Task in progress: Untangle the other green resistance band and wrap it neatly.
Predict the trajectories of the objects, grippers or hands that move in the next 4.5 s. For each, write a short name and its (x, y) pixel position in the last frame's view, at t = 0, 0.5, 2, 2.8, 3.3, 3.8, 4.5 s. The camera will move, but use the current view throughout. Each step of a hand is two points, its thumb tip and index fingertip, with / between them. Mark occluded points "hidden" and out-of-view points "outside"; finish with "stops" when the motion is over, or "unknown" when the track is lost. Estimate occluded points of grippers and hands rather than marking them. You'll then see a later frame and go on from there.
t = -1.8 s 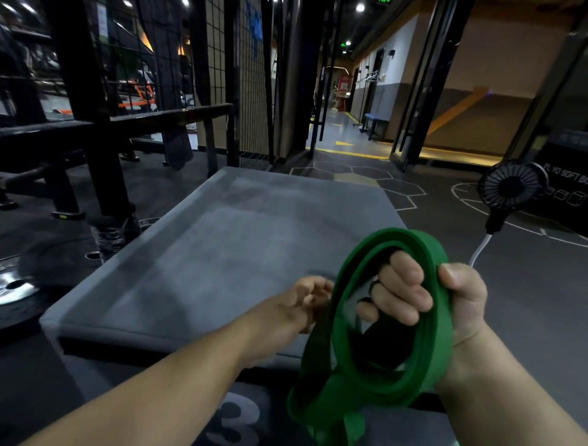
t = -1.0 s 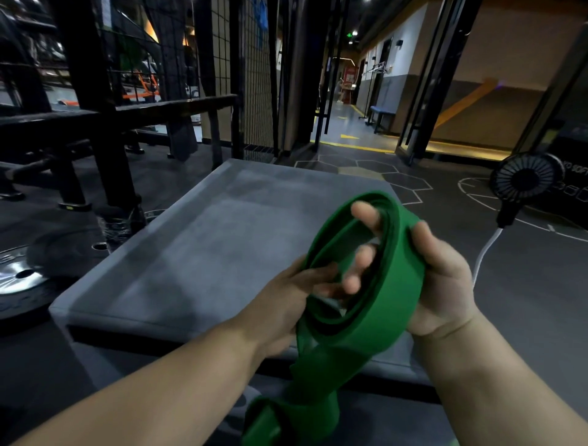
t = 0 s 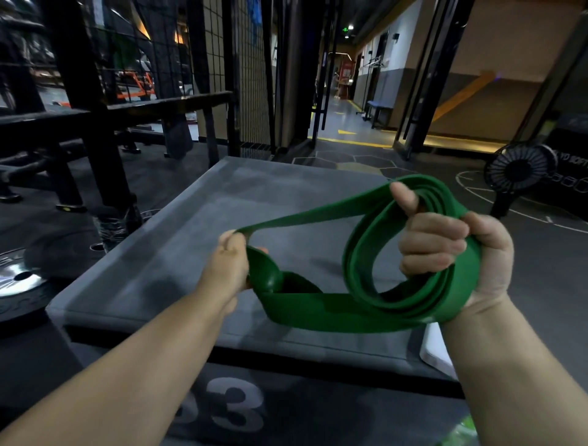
green resistance band: (386, 262) (378, 264) (396, 293) (357, 302) (331, 310) (344, 300) (400, 272)
left hand: (239, 235)/(252, 235) (245, 226)/(245, 247) (353, 322)/(356, 328) (336, 333)/(345, 304) (317, 304)/(326, 289) (330, 296)/(304, 280) (272, 280)/(302, 254)
right hand: (423, 216)/(362, 198) (435, 224)/(388, 207) (465, 222)/(448, 185) (359, 273)/(353, 207) (328, 286)/(314, 251) (327, 277)/(329, 258) (415, 236)/(417, 236)

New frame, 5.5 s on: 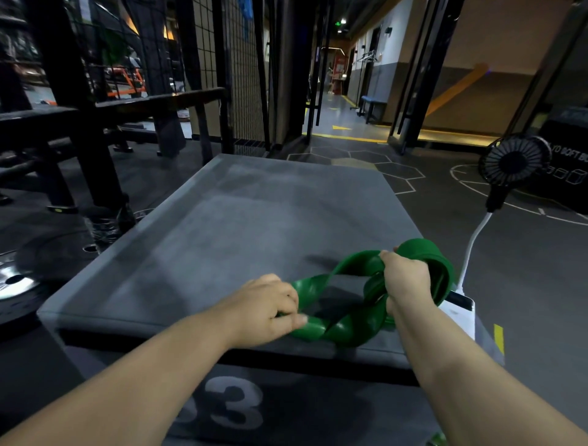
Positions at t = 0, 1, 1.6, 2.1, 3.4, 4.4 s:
green resistance band: (372, 294) (367, 276) (351, 288) (339, 301) (307, 337) (323, 329)
left hand: (307, 317)/(289, 322) (296, 293)/(285, 283) (287, 266)/(296, 247) (307, 263)/(287, 248) (309, 257)/(298, 263) (315, 259)/(313, 258)
right hand: (380, 254)/(379, 258) (371, 232)/(382, 228) (332, 269)/(338, 265) (325, 286)/(323, 301) (334, 357)/(297, 357) (320, 278)/(317, 266)

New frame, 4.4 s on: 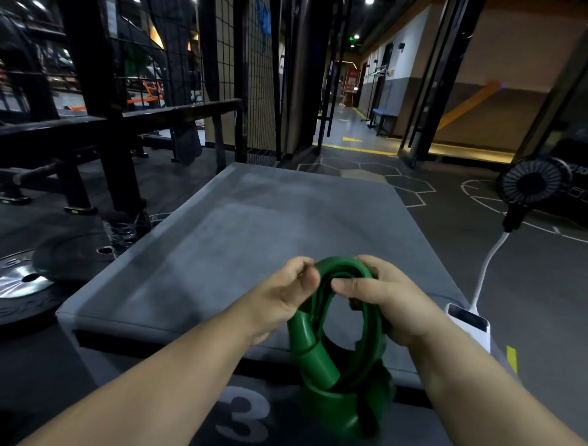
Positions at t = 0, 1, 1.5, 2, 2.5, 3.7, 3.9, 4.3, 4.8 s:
green resistance band: (338, 345) (362, 320) (345, 338) (331, 321) (331, 321) (285, 258) (287, 263) (288, 257) (272, 252)
left hand: (334, 274)/(328, 272) (350, 316)/(359, 282) (356, 312)/(342, 260) (321, 287)/(317, 265) (326, 295)/(327, 268) (246, 207)/(269, 220) (244, 208)/(266, 221) (243, 211)/(264, 225) (206, 195)/(217, 202)
right hand: (337, 293)/(333, 281) (376, 272)/(370, 277) (337, 301)/(341, 293) (344, 313)/(328, 272) (354, 292)/(328, 286) (337, 271)/(323, 274) (346, 277)/(309, 272) (336, 297)/(327, 272) (380, 303)/(339, 266)

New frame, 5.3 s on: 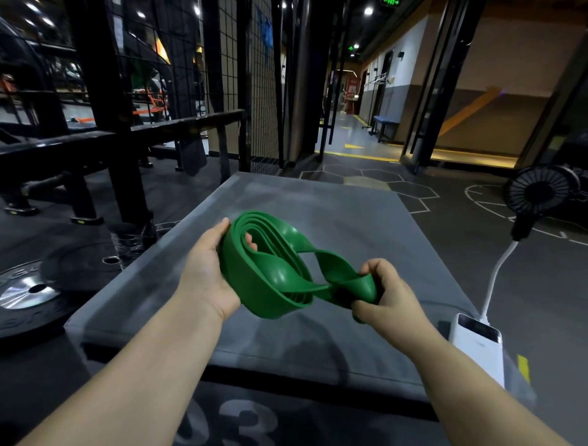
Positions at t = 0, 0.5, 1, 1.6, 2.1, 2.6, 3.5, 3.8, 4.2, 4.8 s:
green resistance band: (285, 267) (281, 265) (280, 265) (278, 263) (288, 263) (301, 281) (290, 266) (283, 258) (302, 268) (278, 260)
left hand: (234, 218)/(244, 226) (226, 219)/(237, 225) (225, 221)/(238, 225) (212, 214)/(220, 223) (231, 218)/(237, 230) (251, 232)/(256, 251) (226, 214)/(240, 226) (224, 211)/(243, 216) (256, 218)/(267, 235) (225, 214)/(234, 221)
right hand: (352, 308)/(360, 278) (342, 307)/(356, 264) (358, 299)/(355, 289) (381, 281)/(372, 260) (350, 282)/(352, 262) (404, 249)/(404, 262) (398, 278)/(407, 266) (361, 301)/(374, 288) (378, 264)/(362, 272) (376, 288)/(372, 275)

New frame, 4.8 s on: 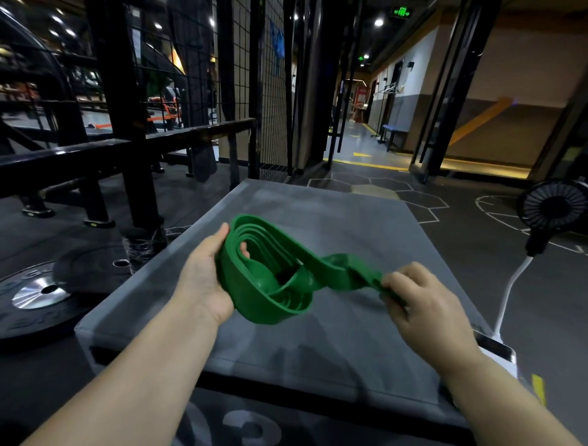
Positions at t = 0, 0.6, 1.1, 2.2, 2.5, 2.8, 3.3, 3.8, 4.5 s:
green resistance band: (287, 270) (309, 295) (317, 287) (334, 292) (324, 288) (339, 302) (326, 295) (323, 295) (319, 310)
left hand: (235, 223)/(244, 231) (296, 246)/(304, 267) (291, 240)/(300, 255) (315, 259)/(324, 267) (318, 262)/(323, 265) (340, 276)/(343, 280) (328, 265)/(327, 258) (313, 256)/(322, 254) (315, 258)/(328, 278)
right hand: (385, 301)/(381, 288) (341, 342)/(337, 295) (357, 305)/(360, 293) (381, 291)/(372, 268) (368, 292)/(353, 265) (360, 289)/(377, 273) (341, 303)/(354, 280) (344, 296)/(350, 264) (338, 296)/(334, 285)

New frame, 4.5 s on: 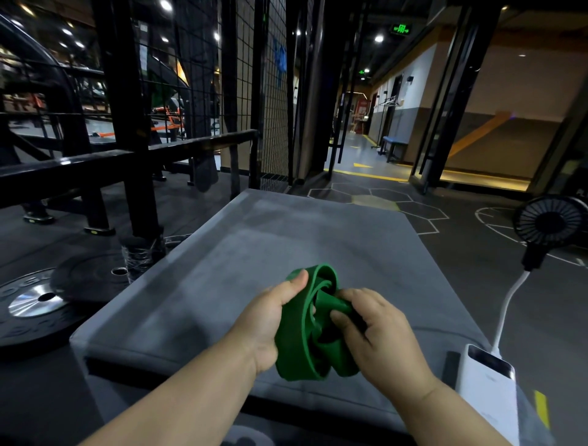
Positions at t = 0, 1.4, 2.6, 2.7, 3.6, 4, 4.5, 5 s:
green resistance band: (314, 323) (309, 314) (355, 323) (354, 324) (355, 321) (349, 314) (345, 322) (345, 321)
left hand: (310, 271)/(324, 290) (316, 275)/(311, 284) (342, 361)/(336, 318) (338, 364)/(343, 334) (342, 359)/(331, 321) (331, 350)/(347, 320) (326, 347)/(325, 327) (326, 323)/(332, 316)
right hand: (333, 309)/(330, 297) (344, 304)/(318, 301) (366, 321)/(354, 302) (368, 320)/(353, 303) (373, 321)/(356, 304) (373, 322)/(354, 294) (364, 326)/(355, 296) (367, 326)/(354, 298)

